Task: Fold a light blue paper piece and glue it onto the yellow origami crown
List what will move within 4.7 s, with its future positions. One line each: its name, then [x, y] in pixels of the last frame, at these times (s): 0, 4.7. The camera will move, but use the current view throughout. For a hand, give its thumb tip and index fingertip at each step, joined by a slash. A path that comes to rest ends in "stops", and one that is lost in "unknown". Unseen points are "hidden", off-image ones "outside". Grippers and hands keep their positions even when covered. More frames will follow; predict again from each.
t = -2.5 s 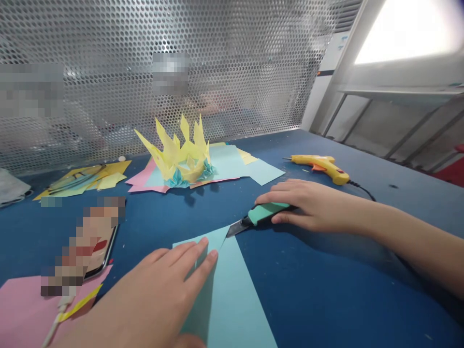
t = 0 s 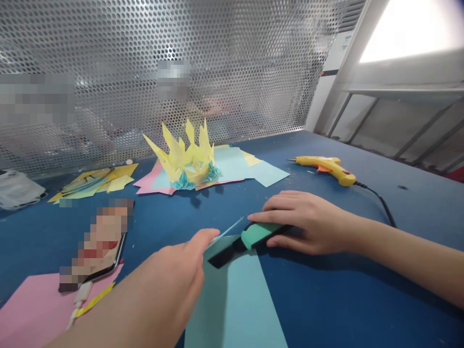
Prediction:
green and black utility knife: [259, 234] [267, 207]
left hand: [197, 289]/[216, 278] [189, 307]/[204, 268]
right hand: [268, 241]/[249, 222] [276, 214]/[257, 193]

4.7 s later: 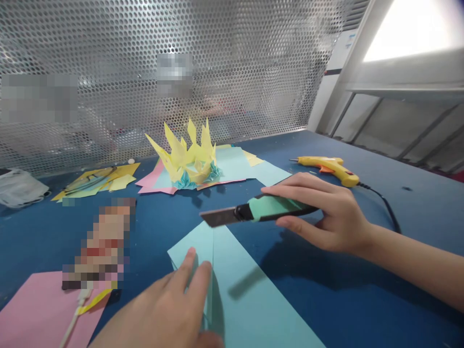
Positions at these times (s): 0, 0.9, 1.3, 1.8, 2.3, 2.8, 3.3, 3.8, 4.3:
green and black utility knife: [270, 208] [271, 247] [269, 226] [277, 209] [277, 214] [275, 215] [289, 174] [302, 182] hidden
light blue paper sheet: [238, 295] [227, 297] [213, 276] [209, 284] [213, 283] [220, 284] [222, 284] [220, 279] [216, 202]
left hand: [191, 307]/[206, 268] [184, 283]/[205, 219] [207, 234]/[190, 184] [219, 238]/[207, 200] [224, 226]/[218, 241] [225, 228]/[225, 252] [217, 229]/[221, 231] [225, 233]/[218, 234] [176, 194]/[175, 206]
right hand: [278, 215]/[260, 194] [281, 253]/[261, 234] [277, 232]/[261, 212] [275, 215]/[276, 198] [274, 223]/[276, 205] [274, 220]/[271, 202] [281, 180]/[285, 173] [264, 246]/[256, 219] [275, 198]/[271, 181]

